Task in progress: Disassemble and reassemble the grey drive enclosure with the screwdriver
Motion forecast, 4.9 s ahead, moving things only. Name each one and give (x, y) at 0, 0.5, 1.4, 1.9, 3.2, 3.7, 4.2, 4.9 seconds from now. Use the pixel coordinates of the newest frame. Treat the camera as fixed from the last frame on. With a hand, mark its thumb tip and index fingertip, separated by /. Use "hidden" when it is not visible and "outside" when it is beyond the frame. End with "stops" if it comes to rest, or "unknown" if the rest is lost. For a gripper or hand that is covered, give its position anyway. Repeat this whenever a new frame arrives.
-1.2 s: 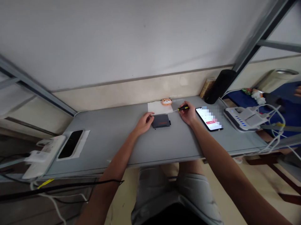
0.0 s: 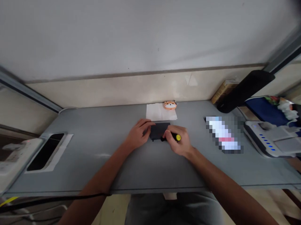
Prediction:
black and yellow screwdriver: (170, 137) (178, 129) hidden hidden (181, 126) (178, 132) (181, 129) (171, 123)
drive enclosure body with circuit board: (159, 131) (161, 132) (160, 131) (160, 131) (152, 139) (153, 144) (152, 144) (154, 146)
grey enclosure cover: (159, 130) (161, 131) (159, 129) (159, 129) (152, 137) (153, 143) (152, 143) (154, 145)
left hand: (149, 127)/(155, 126) (160, 138)/(161, 135) (154, 112)/(151, 115) (152, 114)/(152, 116) (148, 125)/(155, 127) (154, 130)/(157, 132) (153, 128)/(156, 131) (150, 126)/(150, 123)
right hand: (165, 130)/(165, 142) (181, 117)/(177, 128) unknown

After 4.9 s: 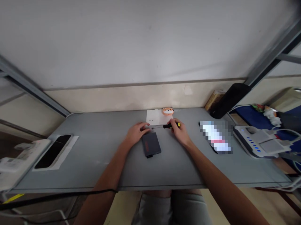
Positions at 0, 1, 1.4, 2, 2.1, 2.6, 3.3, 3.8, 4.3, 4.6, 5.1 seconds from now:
black and yellow screwdriver: (167, 126) (175, 122) (175, 123) (173, 123) (174, 122) (176, 122) (176, 123) (180, 121) (189, 119) (182, 130) (183, 130)
drive enclosure body with circuit board: (151, 144) (151, 144) (151, 144) (157, 149) (157, 149) (157, 149) (157, 149) (157, 148) (159, 137) (161, 135) (161, 134)
grey enclosure cover: (151, 143) (151, 143) (151, 143) (157, 148) (157, 147) (157, 147) (157, 147) (157, 147) (159, 136) (162, 134) (162, 133)
left hand: (150, 129)/(150, 126) (150, 120)/(150, 121) (151, 120)/(151, 121) (157, 146)/(159, 137) (150, 133)/(153, 131) (147, 123)/(148, 125) (154, 129)/(155, 129) (154, 148)/(160, 137) (155, 144)/(160, 129) (159, 142)/(161, 127) (159, 141)/(161, 128)
right hand: (169, 118)/(168, 125) (180, 112)/(176, 120) (180, 112)/(176, 120) (179, 112)/(175, 120) (180, 112)/(176, 120) (183, 111)/(178, 119) (183, 113)/(179, 120) (186, 112)/(183, 119) (197, 110)/(190, 119) (182, 118)/(182, 131) (184, 118)/(183, 131)

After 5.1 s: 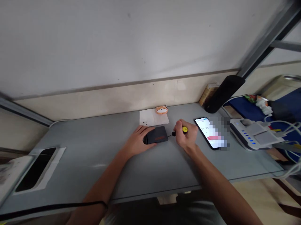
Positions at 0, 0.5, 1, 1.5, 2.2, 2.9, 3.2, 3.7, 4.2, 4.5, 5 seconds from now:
black and yellow screwdriver: (178, 132) (164, 136) (179, 127) (171, 132) (170, 133) (162, 134) (164, 133) (163, 134) (166, 131) stops
drive enclosure body with circuit board: (156, 136) (154, 136) (152, 135) (153, 135) (153, 135) (152, 136) (153, 136) (153, 135) (154, 138) (154, 144) (155, 145)
grey enclosure cover: (157, 134) (156, 134) (172, 132) stops
left hand: (154, 143)/(155, 129) (153, 148)/(155, 127) (150, 143)/(153, 129) (151, 143)/(153, 129) (147, 136)/(151, 130) (145, 133)/(150, 129) (145, 133)/(151, 128) (145, 133)/(151, 128) (144, 134)/(152, 129) (145, 135)/(154, 133) (149, 137)/(156, 134)
right hand: (177, 120)/(177, 133) (160, 130)/(161, 139) (181, 114)/(176, 127) (169, 124)/(169, 133) (169, 124)/(167, 133) (157, 129)/(157, 135) (158, 127)/(159, 133) (158, 129)/(158, 134) (162, 124)/(161, 132) (167, 120)/(164, 131) (169, 120)/(166, 131)

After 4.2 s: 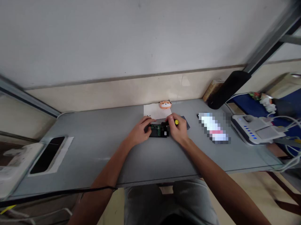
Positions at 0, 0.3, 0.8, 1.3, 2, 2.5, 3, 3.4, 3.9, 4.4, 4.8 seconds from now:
black and yellow screwdriver: (171, 122) (171, 122) (172, 123) (171, 121) (183, 114) (179, 117) (185, 113) (185, 113) (179, 120) (175, 125) (175, 125)
drive enclosure body with circuit board: (158, 130) (159, 135) (159, 136) (159, 136) (157, 134) (157, 134) (156, 134) (156, 134) (158, 135) (158, 134) (158, 133)
left hand: (149, 126)/(157, 121) (150, 127)/(158, 125) (153, 129)/(160, 127) (153, 130)/(157, 129) (149, 127)/(149, 129) (158, 125)/(159, 126) (159, 114)/(159, 116) (160, 114)/(160, 115) (160, 140)/(161, 125) (160, 139)/(159, 122) (159, 136)/(159, 121)
right hand: (168, 116)/(166, 123) (173, 112)/(169, 123) (175, 112)/(171, 123) (175, 110)/(171, 121) (193, 102)/(184, 112) (189, 102)/(180, 114) (194, 103)/(186, 111) (195, 103)/(187, 110) (182, 107)/(179, 119) (175, 115)/(175, 127) (174, 114)/(175, 127)

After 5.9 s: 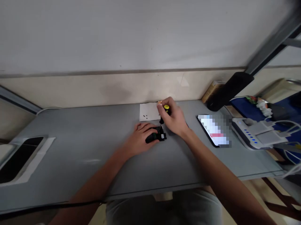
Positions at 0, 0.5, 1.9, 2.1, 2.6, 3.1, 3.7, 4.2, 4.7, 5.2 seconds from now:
black and yellow screwdriver: (164, 116) (163, 115) (163, 112) (164, 111) (166, 111) (167, 111) (166, 111) (166, 112) (170, 111) (167, 112)
right hand: (158, 106)/(162, 110) (166, 103)/(160, 108) (169, 98)/(162, 109) (172, 96)/(163, 106) (172, 97)/(166, 108) (172, 98)/(168, 106) (172, 100)/(168, 109) (171, 102)/(168, 110) (176, 97)/(168, 107) (172, 101)/(168, 107)

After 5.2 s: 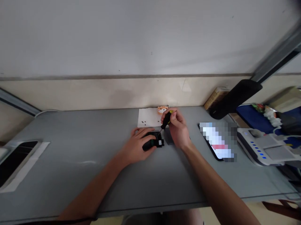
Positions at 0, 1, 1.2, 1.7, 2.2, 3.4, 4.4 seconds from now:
right hand: (171, 110)/(167, 116) (174, 107)/(167, 117) (174, 107)/(167, 118) (174, 106)/(168, 120) (174, 106)/(167, 120) (174, 109)/(166, 118) (177, 105)/(174, 115)

